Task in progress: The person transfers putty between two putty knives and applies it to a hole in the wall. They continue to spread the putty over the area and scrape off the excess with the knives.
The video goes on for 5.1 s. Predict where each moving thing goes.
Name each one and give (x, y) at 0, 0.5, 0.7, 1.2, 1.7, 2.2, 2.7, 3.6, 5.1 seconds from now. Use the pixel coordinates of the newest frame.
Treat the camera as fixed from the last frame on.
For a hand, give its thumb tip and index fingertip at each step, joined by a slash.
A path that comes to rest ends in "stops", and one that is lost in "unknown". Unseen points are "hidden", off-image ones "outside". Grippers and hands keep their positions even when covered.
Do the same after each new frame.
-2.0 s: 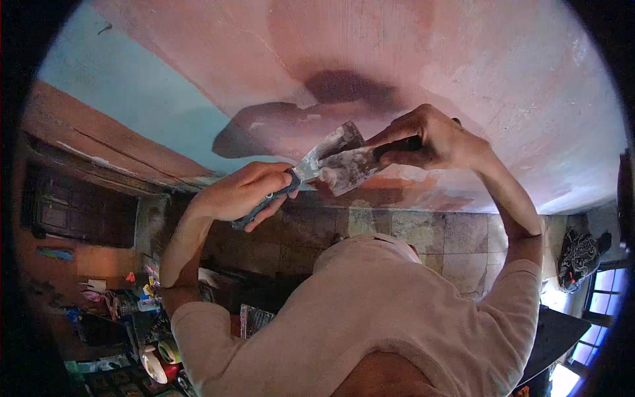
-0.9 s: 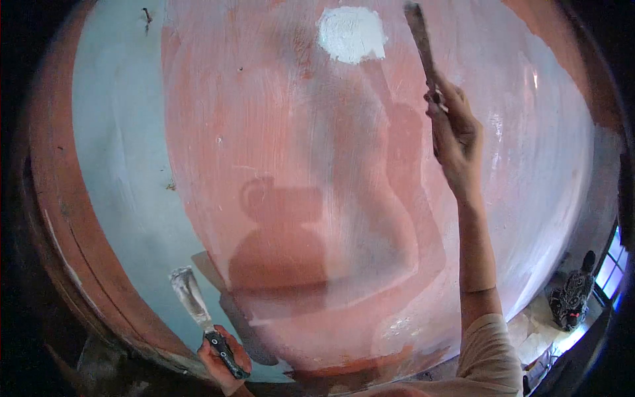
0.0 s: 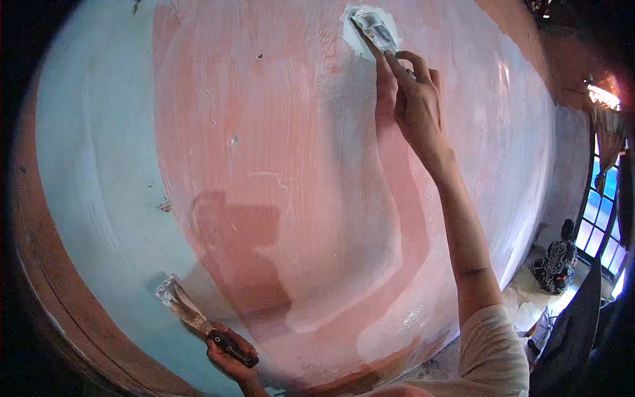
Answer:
narrow putty knife with black riveted handle: (206, 329) (206, 327) (210, 314) (211, 316) (206, 315) (209, 317) (210, 313) (212, 310) (216, 318)
wide putty knife with dark green handle: (391, 54) (404, 36) (386, 61) (387, 49) (397, 43) (383, 45) (374, 44) (407, 46) (359, 104)
left hand: (202, 340)/(221, 327) (199, 338)/(216, 323) (204, 324)/(221, 308) (205, 325)/(223, 312) (204, 326)/(218, 312) (204, 326)/(212, 309) (207, 321)/(221, 309) (207, 318)/(221, 306) (225, 319)/(239, 321)
right hand: (405, 89)/(385, 56) (425, 71)/(403, 37) (398, 93)/(380, 63) (403, 75)/(383, 50) (420, 68)/(397, 47) (399, 63)/(382, 50) (393, 58)/(374, 47) (420, 57)/(405, 47) (355, 115)/(355, 93)

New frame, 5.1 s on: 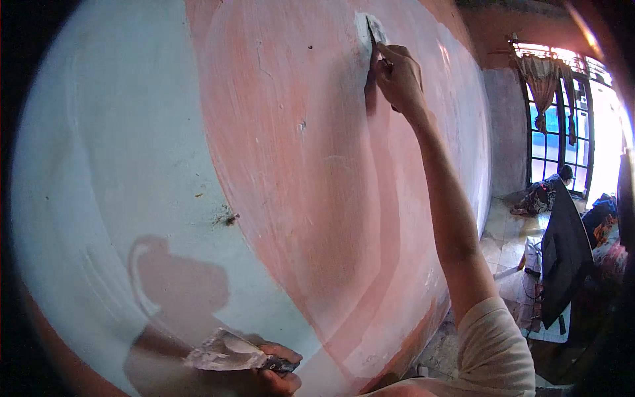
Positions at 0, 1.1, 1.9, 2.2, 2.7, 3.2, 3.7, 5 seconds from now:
wide putty knife with dark green handle: (383, 54) (396, 49) (391, 50) (416, 74) (394, 100) (385, 55) (435, 85) (425, 44)
left hand: (262, 354)/(280, 350) (279, 354)/(276, 357) (285, 359)/(273, 371) (272, 349)/(265, 354) (287, 354)/(265, 360) (288, 370)/(283, 353) (266, 359)/(267, 344) (261, 364)/(271, 353)
right hand: (380, 64)/(377, 45) (399, 55)/(395, 39) (392, 61)/(387, 40) (419, 90)/(416, 70) (401, 119)/(393, 95) (388, 66)/(381, 43) (436, 110)/(435, 81) (428, 50)/(417, 35)

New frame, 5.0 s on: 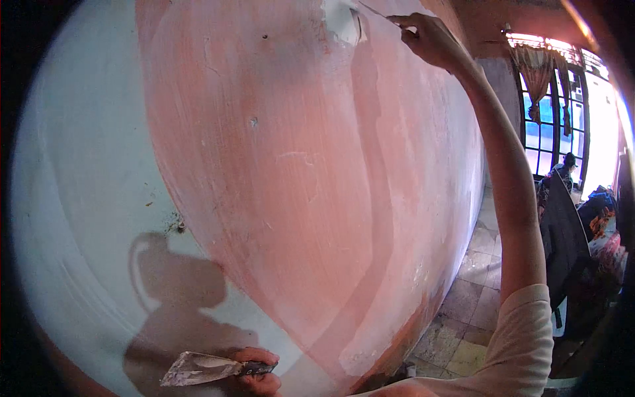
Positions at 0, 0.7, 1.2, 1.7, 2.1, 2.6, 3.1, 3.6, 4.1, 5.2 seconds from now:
narrow putty knife with black riveted handle: (224, 368) (219, 370) (221, 367) (217, 370) (216, 366) (381, 262) (409, 234) (436, 198) (437, 201) (436, 217)
wide putty knife with dark green handle: (399, 25) (395, 58) (424, 38) (402, 40) (398, 44) (435, 244) (424, 206) (464, 182) (445, 202) (454, 197)
left hand: (243, 368)/(254, 356) (238, 371)/(255, 362) (233, 369)/(253, 360) (232, 373)/(255, 366) (260, 329)/(273, 358) (384, 276)/(390, 273) (408, 239)/(416, 247) (435, 199)/(443, 207) (436, 203)/(444, 210) (433, 218)/(442, 225)
right hand: (404, 31)/(389, 15) (396, 62)/(378, 44) (417, 31)/(406, 19) (398, 35)/(377, 24) (397, 38)/(388, 21) (442, 255)/(428, 233) (434, 225)/(425, 205) (469, 194)/(462, 179) (459, 210)/(450, 200) (460, 192)/(445, 194)

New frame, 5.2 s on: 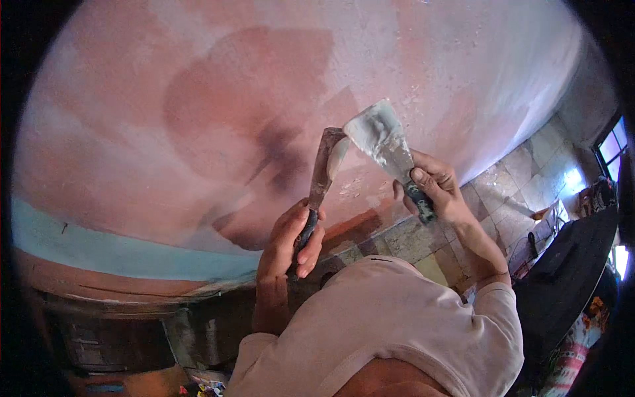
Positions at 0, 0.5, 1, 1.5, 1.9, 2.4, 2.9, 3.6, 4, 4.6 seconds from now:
narrow putty knife with black riveted handle: (316, 201) (314, 204) (315, 206) (317, 209) (321, 205) (310, 199) (333, 211) (320, 206) (331, 205) (338, 215)
wide putty knife with dark green handle: (401, 171) (384, 185) (404, 167) (386, 174) (409, 161) (410, 182) (383, 180) (382, 182) (437, 152) (417, 169)
left hand: (299, 207)/(322, 217) (297, 208)/(321, 221) (297, 209)/(323, 221) (299, 214)/(324, 227) (302, 211)/(329, 220) (292, 207)/(320, 216) (314, 216)/(340, 230) (299, 210)/(326, 225) (320, 219)/(337, 226) (331, 224)/(341, 231)
right hand: (416, 171)/(392, 151) (398, 196)/(379, 186) (423, 164)/(400, 166) (395, 185)/(389, 172) (412, 179)/(418, 147) (414, 194)/(413, 171) (400, 182)/(387, 198) (397, 190)/(383, 171) (448, 158)/(439, 139) (433, 174)/(418, 152)

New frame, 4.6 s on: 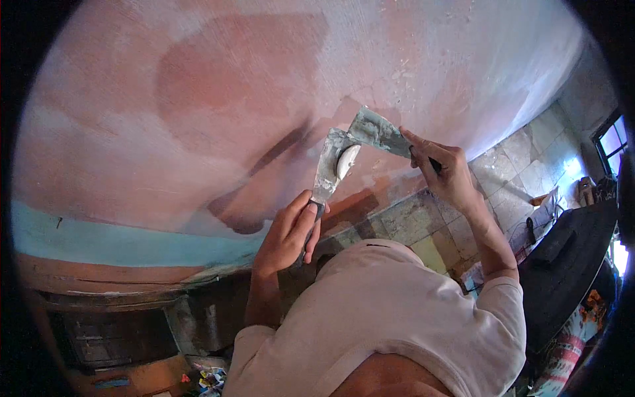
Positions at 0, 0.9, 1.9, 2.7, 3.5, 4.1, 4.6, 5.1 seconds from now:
narrow putty knife with black riveted handle: (320, 196) (336, 193) (185, 241) (137, 246) (135, 243) (143, 238) stops
wide putty knife with dark green handle: (404, 147) (384, 186) outside hidden hidden hidden hidden hidden
left hand: (313, 205)/(325, 212) (332, 191)/(341, 203) (196, 265)/(204, 234) (140, 252)/(148, 235) (134, 253)/(130, 237) (144, 244)/(142, 227) (151, 237)/(151, 223) (149, 244)/(149, 231)
right hand: (422, 152)/(404, 129) (397, 193)/(387, 180) outside unknown

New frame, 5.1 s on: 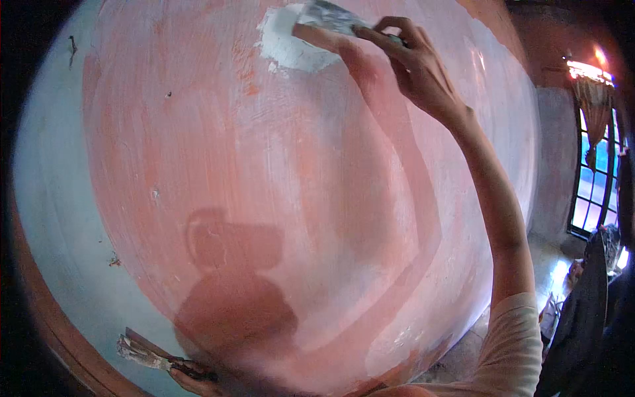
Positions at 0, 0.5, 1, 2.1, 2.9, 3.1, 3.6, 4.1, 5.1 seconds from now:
narrow putty knife with black riveted handle: (167, 361) (197, 380) (191, 380) (190, 372) (198, 377) stops
wide putty knife with dark green handle: (360, 29) (382, 34) (363, 26) (316, 82) (294, 101) (315, 44) (306, 62) (336, 106) (293, 84)
left hand: (169, 372)/(170, 360) (195, 384)/(221, 379) (193, 383)/(217, 381) (203, 377)/(219, 365) (215, 374)/(232, 370) (214, 371)/(230, 368) (208, 366)/(214, 367) stops
right hand: (390, 54)/(360, 32) (396, 53)/(379, 35) (382, 43)/(359, 28) (329, 125)/(313, 89) (307, 138)/(288, 98) (312, 56)/(310, 29) (306, 83)/(296, 49) (344, 141)/(335, 105) (287, 119)/(278, 90)

